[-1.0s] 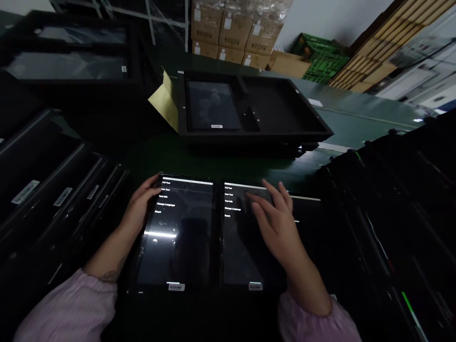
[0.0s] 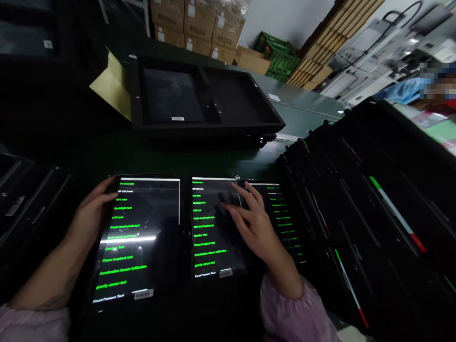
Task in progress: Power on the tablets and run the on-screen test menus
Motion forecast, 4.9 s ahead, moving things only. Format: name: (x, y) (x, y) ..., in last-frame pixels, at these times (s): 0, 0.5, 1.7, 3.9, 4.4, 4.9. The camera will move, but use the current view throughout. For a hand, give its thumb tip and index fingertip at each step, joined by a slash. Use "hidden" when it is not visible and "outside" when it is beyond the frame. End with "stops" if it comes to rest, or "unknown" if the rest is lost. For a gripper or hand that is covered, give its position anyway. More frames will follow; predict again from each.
black tablet with barcode label: hidden hidden hidden (110, 283) (110, 273) (110, 273)
black tablet with barcode label: hidden hidden hidden (291, 255) (284, 245) (284, 245)
black three-slot tablet tray: hidden hidden hidden (213, 237) (211, 245) (210, 254)
left hand: (122, 190)/(120, 175) (128, 202)/(122, 174) outside/(38, 302) outside/(2, 279) (148, 237)/(146, 199) (163, 193)/(161, 181)
right hand: (233, 210)/(222, 205) (269, 202)/(255, 199) outside unknown

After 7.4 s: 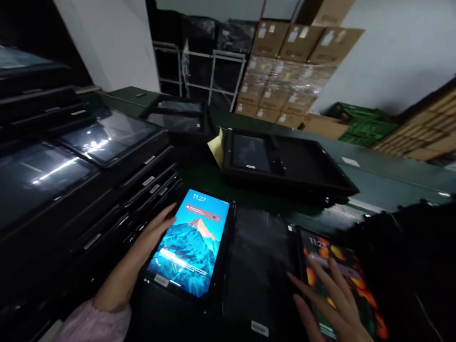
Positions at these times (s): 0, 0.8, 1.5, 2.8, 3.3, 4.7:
black tablet with barcode label: (190, 242) (190, 242) (190, 242) (190, 242) (193, 231) (192, 240)
right hand: (296, 299)/(284, 274) (277, 274)/(268, 261) (361, 319)/(341, 307) (312, 301)/(300, 278) (315, 325)/(294, 309) (240, 268)/(251, 220)

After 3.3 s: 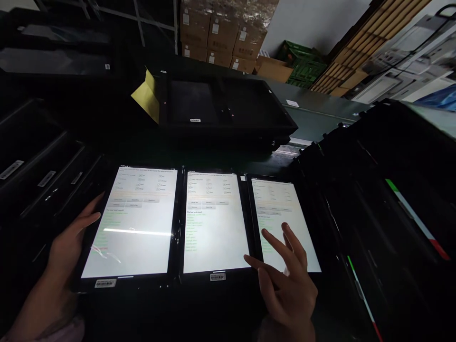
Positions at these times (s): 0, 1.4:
black tablet with barcode label: (134, 223) (112, 244)
left hand: (107, 207)/(106, 194) (60, 234)/(62, 204)
right hand: (259, 265)/(242, 261) (172, 259)/(179, 196)

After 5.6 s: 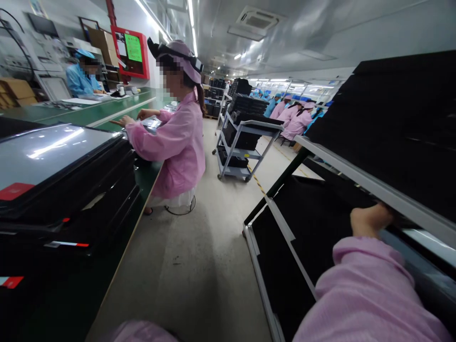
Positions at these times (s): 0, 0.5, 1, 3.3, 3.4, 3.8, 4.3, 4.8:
empty black foam tray: (403, 237) outside hidden hidden hidden hidden hidden hidden

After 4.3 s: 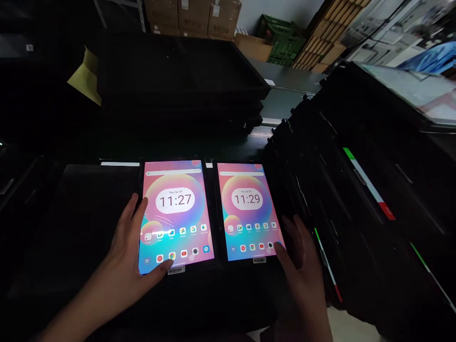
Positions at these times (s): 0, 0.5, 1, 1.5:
left hand: (168, 246)/(143, 197) (143, 247)/(130, 200) (143, 250)/(125, 201) (146, 248)/(130, 200)
right hand: (274, 239)/(293, 216) (250, 260)/(235, 254) (272, 262)/(257, 251) (249, 259)/(233, 254)

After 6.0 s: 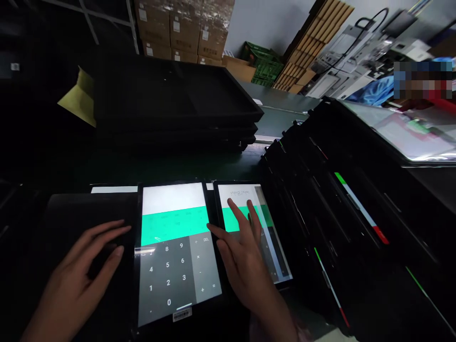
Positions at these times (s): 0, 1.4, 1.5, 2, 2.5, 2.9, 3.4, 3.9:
left hand: (122, 245)/(127, 231) (128, 276)/(149, 258) (128, 278)/(149, 257) (128, 279)/(148, 259) (121, 276)/(141, 252) (121, 273)/(138, 252) (120, 268)/(135, 245) (121, 251)/(131, 227)
right hand: (218, 242)/(206, 228) (208, 238)/(196, 227) (209, 236)/(198, 224) (208, 235)/(198, 223) (208, 234)/(198, 223) (197, 239)/(188, 226) (225, 228)/(217, 214) (258, 219)/(247, 202)

